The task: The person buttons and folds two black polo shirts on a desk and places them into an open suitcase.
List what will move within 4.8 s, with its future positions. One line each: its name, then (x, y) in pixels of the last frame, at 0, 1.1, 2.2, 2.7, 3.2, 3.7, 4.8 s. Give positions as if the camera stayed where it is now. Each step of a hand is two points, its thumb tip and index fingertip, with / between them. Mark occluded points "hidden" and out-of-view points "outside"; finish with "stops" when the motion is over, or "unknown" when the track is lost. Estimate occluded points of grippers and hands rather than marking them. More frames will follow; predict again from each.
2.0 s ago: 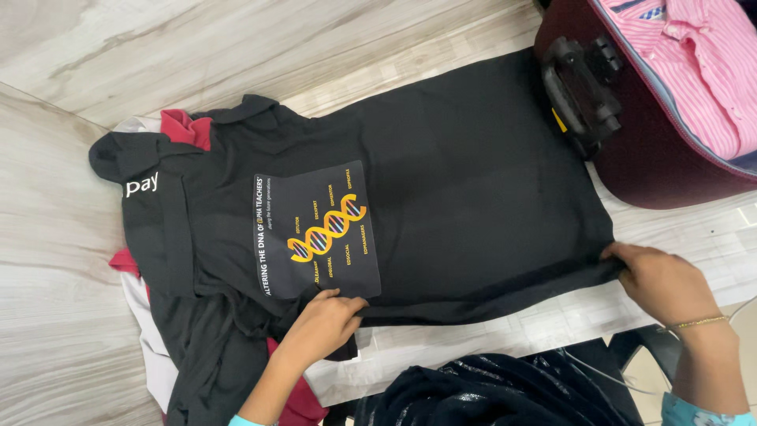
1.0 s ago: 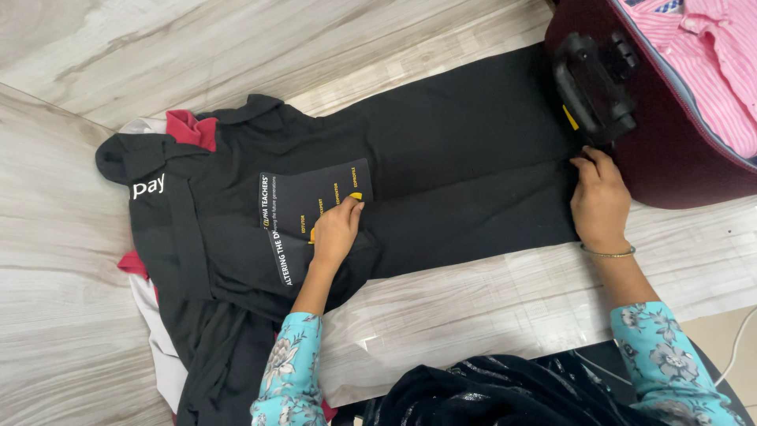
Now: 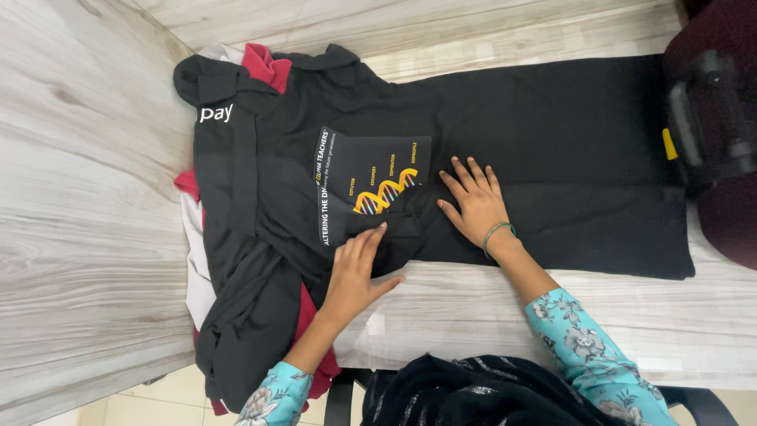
left hand: (396, 270)/(383, 226) (322, 116)/(306, 99) (271, 194)/(272, 196) (232, 210)/(217, 210) (356, 218)/(333, 183) (354, 196)/(327, 153) (345, 135)/(335, 82)

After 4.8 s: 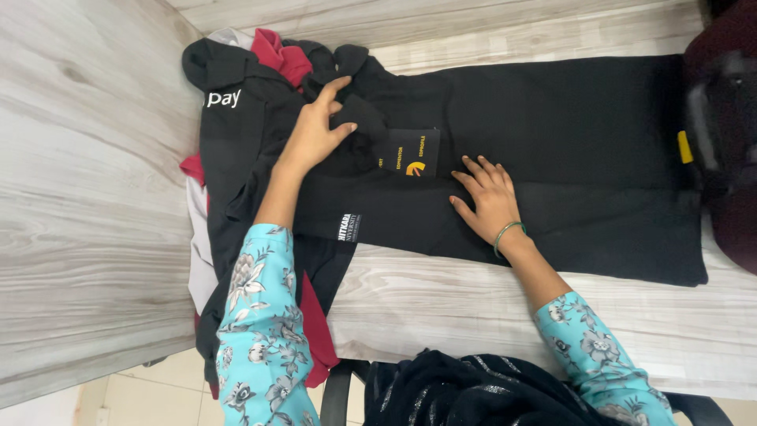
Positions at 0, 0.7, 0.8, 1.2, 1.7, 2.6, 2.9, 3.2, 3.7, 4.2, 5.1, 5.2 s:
black polo shirt with DNA print: (464, 163) (463, 160) (461, 159) (463, 160) (458, 165) (459, 170) (458, 175) (445, 199) (440, 206) (447, 199) (438, 237) (439, 238)
left hand: (355, 128)/(347, 75) (331, 229)/(320, 187) (306, 223)/(298, 186) (287, 222)/(300, 202) (411, 231)/(395, 188) (440, 215)/(429, 177) (467, 209)/(461, 166) (446, 240)/(442, 194) (448, 145)/(477, 116) (406, 113)/(402, 99) (379, 225)/(382, 217) (388, 229)/(391, 218)
right hand: (452, 197)/(456, 172) (407, 199)/(405, 170) (412, 203)/(410, 172) (412, 220)/(399, 188) (413, 200)/(411, 176) (521, 213)/(532, 181) (603, 218)/(631, 186) (572, 263)/(605, 230) (615, 157)/(616, 118) (648, 147)/(643, 134) (653, 283)/(630, 263) (645, 274)/(619, 256)

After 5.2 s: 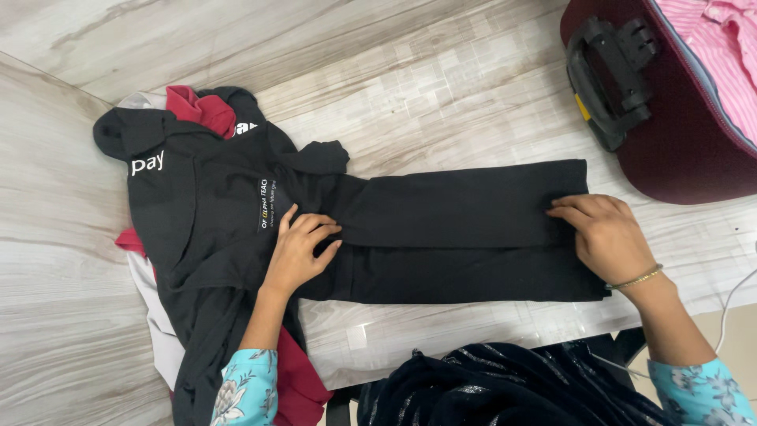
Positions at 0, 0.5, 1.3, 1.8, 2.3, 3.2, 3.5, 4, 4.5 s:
black polo shirt with DNA print: (387, 238) (402, 237) (516, 235) (504, 248) (505, 255) (511, 260) (507, 258) stops
left hand: (337, 241)/(337, 230) (409, 239)/(422, 212) (529, 265)/(532, 227) (354, 214)/(315, 179) (273, 200)/(268, 186) (343, 171)/(337, 124) (318, 155)/(319, 149) (304, 156)/(311, 147) (303, 161)/(316, 158)
right hand: (578, 224)/(553, 213) (525, 231)/(527, 194) (415, 171)/(418, 126) (429, 172)/(425, 134) (428, 174)/(426, 137) (384, 149)/(398, 138) (368, 267)/(356, 236) (355, 286)/(343, 274) (357, 281)/(352, 274)

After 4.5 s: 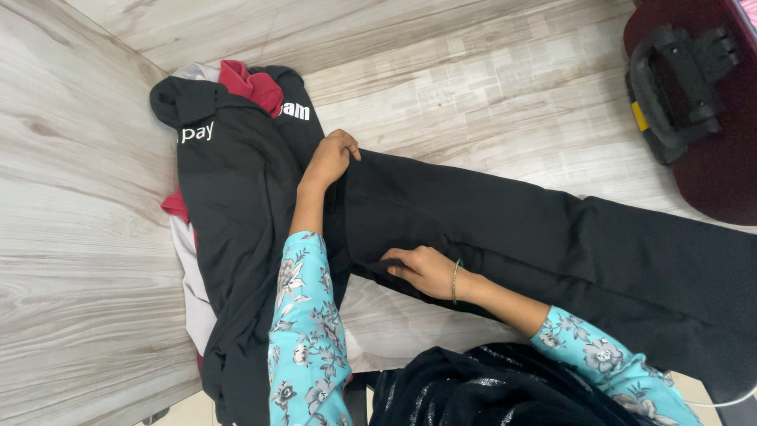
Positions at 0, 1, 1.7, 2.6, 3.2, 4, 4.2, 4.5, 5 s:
black polo shirt with DNA print: (544, 260) (536, 261) (530, 262) (535, 261) (497, 224) (468, 207) (464, 209) (462, 211) (485, 212)
left hand: (342, 150)/(356, 149) (418, 180)/(423, 166) (433, 197)/(443, 179) (441, 204)/(448, 174) (412, 179)/(405, 150) (451, 214)/(433, 178) (440, 216)/(424, 181) (441, 217)/(425, 182) (561, 222)/(550, 177)
right hand: (390, 271)/(384, 265) (481, 229)/(519, 172) (496, 229)/(498, 191) (515, 261)/(514, 247) (543, 241)/(551, 213) (586, 196)/(605, 178) (603, 194)/(648, 177) (598, 201)/(629, 197) (673, 185)/(710, 151)

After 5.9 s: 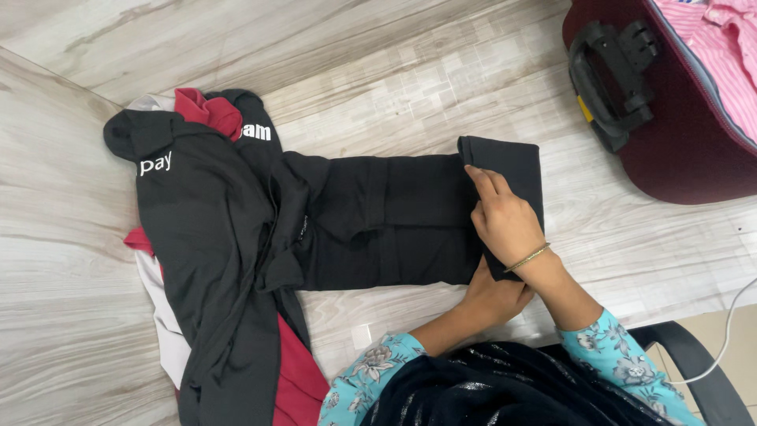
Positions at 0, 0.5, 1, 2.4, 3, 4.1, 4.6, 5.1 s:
black polo shirt with DNA print: (408, 219) (403, 219) (402, 218) (423, 215) (414, 222) (426, 215) (426, 206) (410, 213)
left hand: (539, 286)/(535, 269) (517, 359)/(522, 319) (501, 320)/(506, 315) (537, 299)/(518, 260) (528, 320)/(517, 292) (458, 204)/(443, 173) (490, 297)/(467, 253) (432, 264)/(433, 258)
right hand: (481, 208)/(471, 171) (446, 213)/(444, 177) (454, 206)/(460, 177) (502, 215)/(513, 165) (440, 219)/(446, 183) (509, 218)/(500, 207) (472, 227)/(468, 174) (477, 219)/(469, 205)

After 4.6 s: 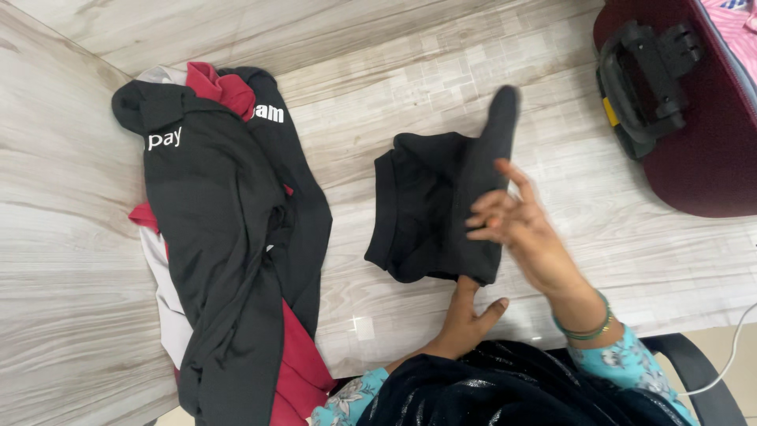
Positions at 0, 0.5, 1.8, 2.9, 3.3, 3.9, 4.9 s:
black polo shirt with DNA print: (444, 204) (424, 209) (475, 189) (477, 242) stops
left hand: (501, 300)/(481, 253) (443, 262)/(443, 255) (436, 218)/(426, 193) (405, 199)/(392, 199) (424, 195)/(417, 180) (474, 218)/(438, 181) (410, 237)/(375, 208)
right hand: (493, 228)/(491, 174) (494, 219)/(486, 205) (482, 215)/(486, 185) (520, 201)/(538, 187) (515, 188)/(526, 171) (493, 195)/(508, 165) (529, 228)/(554, 202)

